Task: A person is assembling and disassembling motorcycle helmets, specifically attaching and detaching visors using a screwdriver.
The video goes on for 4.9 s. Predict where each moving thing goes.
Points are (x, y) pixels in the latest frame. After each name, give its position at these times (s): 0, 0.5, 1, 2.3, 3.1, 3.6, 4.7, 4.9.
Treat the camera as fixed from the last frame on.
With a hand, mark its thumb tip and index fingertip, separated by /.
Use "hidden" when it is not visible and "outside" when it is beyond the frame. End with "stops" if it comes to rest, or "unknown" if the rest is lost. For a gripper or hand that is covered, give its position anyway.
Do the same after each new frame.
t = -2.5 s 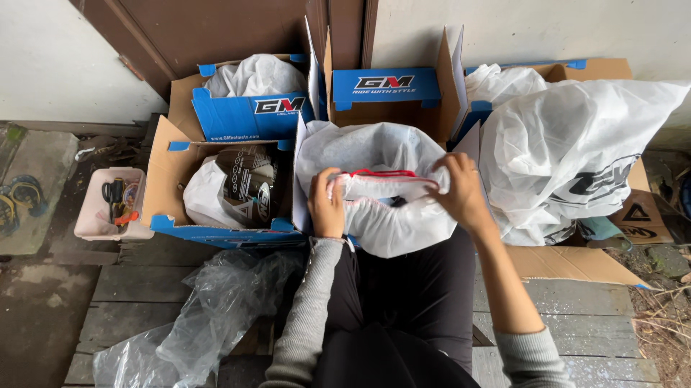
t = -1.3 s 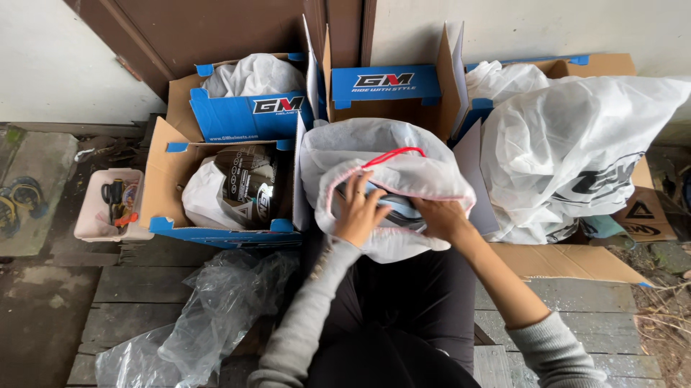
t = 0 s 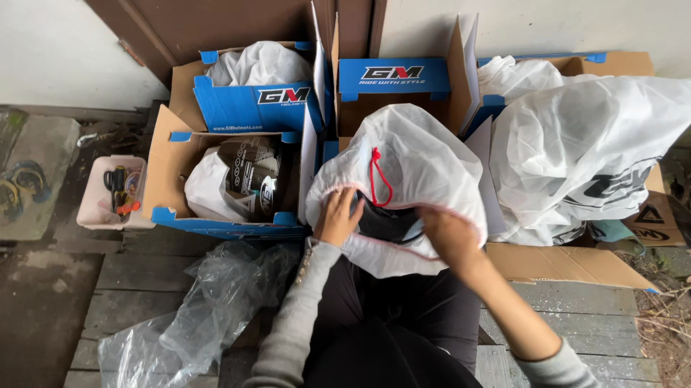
white drawstring helmet bag: (399, 183) (403, 184) (360, 207) (374, 218) (358, 210) (361, 225) (346, 242) (363, 255)
black helmet with iridescent visor: (389, 220) (371, 208) (407, 189) (425, 182) (439, 178) (433, 181) (416, 180) (393, 171)
left hand: (367, 207)/(362, 189) (381, 240)/(359, 216) (368, 187)/(362, 158) (329, 188)/(331, 192) (378, 193)/(378, 168) (349, 204)/(339, 208) (341, 178)/(339, 159) (352, 179)/(352, 164)
right hand: (418, 234)/(421, 220) (375, 242)/(383, 211) (406, 167)/(417, 162) (497, 166)/(498, 160) (402, 182)/(406, 159) (407, 179)/(410, 157) (386, 175)/(390, 162) (414, 146)/(415, 133)

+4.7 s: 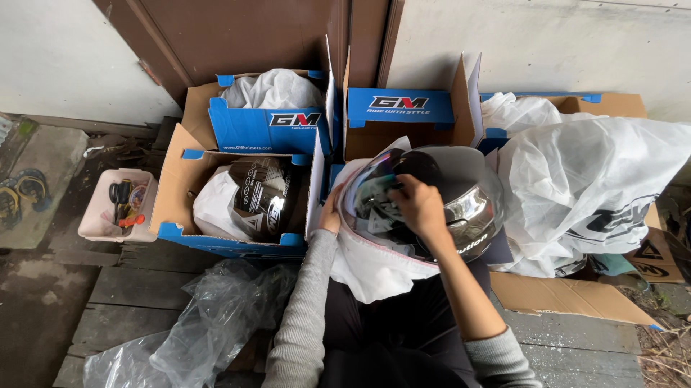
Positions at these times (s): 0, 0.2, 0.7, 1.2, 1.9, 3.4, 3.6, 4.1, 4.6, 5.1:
white drawstring helmet bag: (373, 264) (381, 277) (390, 274) stops
black helmet with iridescent visor: (423, 205) (401, 195) (399, 191) (386, 209) (386, 212) (395, 209) stops
yellow-handled screwdriver: hidden hidden hidden (438, 200) hidden (449, 166) (420, 168) (408, 171) (402, 178) (399, 179)
left hand: (349, 199)/(348, 180) (359, 200)/(359, 186) (339, 193)/(359, 191) (345, 188)/(336, 184) (333, 216)/(340, 219) (414, 212)/(390, 173) stops
right hand: (394, 199)/(399, 186) (425, 173)/(426, 160) (491, 167)/(476, 174) (444, 190)/(427, 192) (429, 160)/(427, 172) (459, 165)/(470, 141) (425, 168)/(429, 147) (404, 176)/(407, 157) (397, 175)/(401, 166) (396, 171)/(401, 160)

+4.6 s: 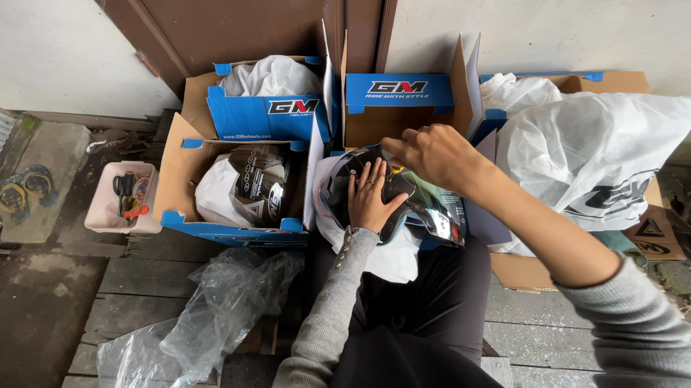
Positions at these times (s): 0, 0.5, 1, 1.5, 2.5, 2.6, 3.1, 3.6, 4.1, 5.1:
right hand: (393, 164)/(396, 155) (392, 160)/(397, 149) (396, 150)/(416, 142) (395, 157)/(410, 147) (386, 162)/(394, 160) (394, 174)/(391, 175) (396, 171)/(387, 168) (391, 180)/(381, 167) (393, 170)/(392, 149) (383, 153)/(407, 139)

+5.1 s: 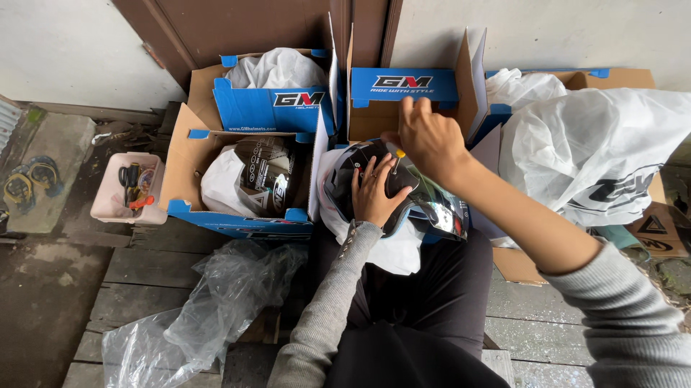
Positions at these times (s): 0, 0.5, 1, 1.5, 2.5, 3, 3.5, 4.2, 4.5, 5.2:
yellow-handled screwdriver: (399, 155) (400, 157) (397, 160) (395, 159) (396, 161) (398, 152) (403, 153) (405, 137) (408, 138) (423, 152)
left hand: (414, 193)/(397, 162) (414, 193)/(398, 163) (414, 193)/(396, 165) (415, 192)/(396, 166) (416, 191)/(397, 165) (408, 180)/(398, 163) (412, 178)/(405, 164) (407, 169)/(404, 168) stops
right hand: (389, 143)/(413, 129) (391, 149)/(411, 136) (394, 157)/(397, 143) (396, 160)/(391, 151) (396, 163)/(395, 157) (396, 152)/(395, 143) (408, 153)/(399, 147) (403, 152)/(400, 123) (393, 150)/(406, 121) (411, 165)/(406, 147)

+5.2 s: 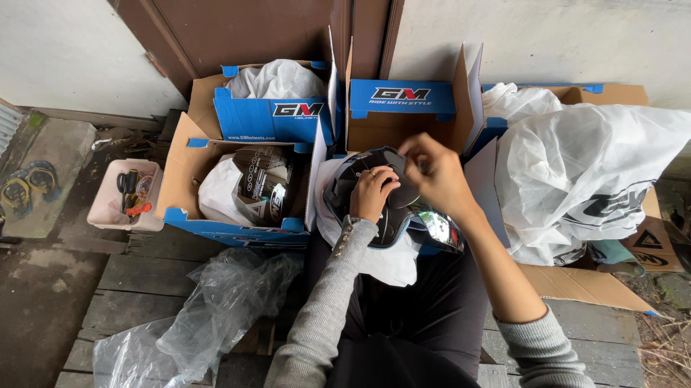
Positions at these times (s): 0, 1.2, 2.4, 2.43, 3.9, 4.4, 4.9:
yellow-handled screwdriver: (421, 164) (464, 244) hidden hidden (483, 241) (491, 228) (480, 231)
left hand: (405, 184)/(401, 179) (408, 190)/(398, 183) (403, 195)/(396, 178) (408, 199)/(397, 179) (411, 208)/(400, 167) (409, 207)/(398, 170) (395, 203)/(388, 171)
right hand: (409, 175)/(405, 159) (394, 219)/(406, 186) (407, 210)/(415, 191) (406, 210)/(414, 191) (432, 224)/(435, 184) (445, 192)/(442, 181) (437, 189)/(441, 194)

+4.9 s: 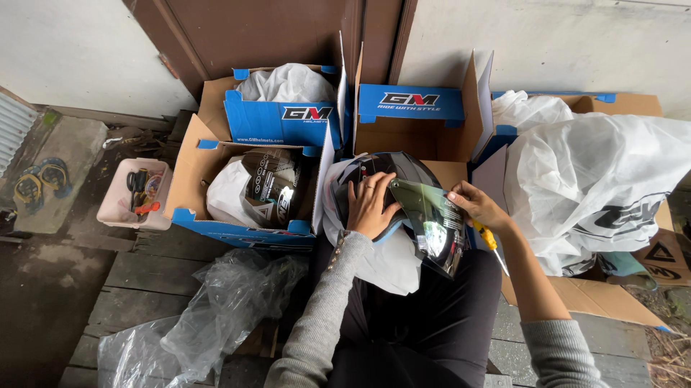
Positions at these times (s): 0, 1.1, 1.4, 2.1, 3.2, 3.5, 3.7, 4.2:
white drawstring helmet bag: (389, 264) (401, 281) (406, 271) (398, 268) (396, 287) stops
black helmet with iridescent visor: (397, 205) (430, 217) (406, 204) (394, 198) (393, 212) stops
yellow-handled screwdriver: (488, 239) (481, 204) (510, 229) hidden (478, 209) (448, 195) (445, 194) (440, 193)
left hand: (402, 208)/(396, 176) (395, 214)/(390, 203) (393, 215)/(375, 216) (368, 226)/(355, 220) (420, 241)/(404, 199) stops
right hand: (445, 195)/(449, 201) (445, 159)/(442, 159) (462, 182)/(462, 175) (419, 255)/(430, 226) (559, 179)/(519, 190) (502, 155)/(472, 176) (489, 153)/(462, 173) (443, 174)/(468, 177)

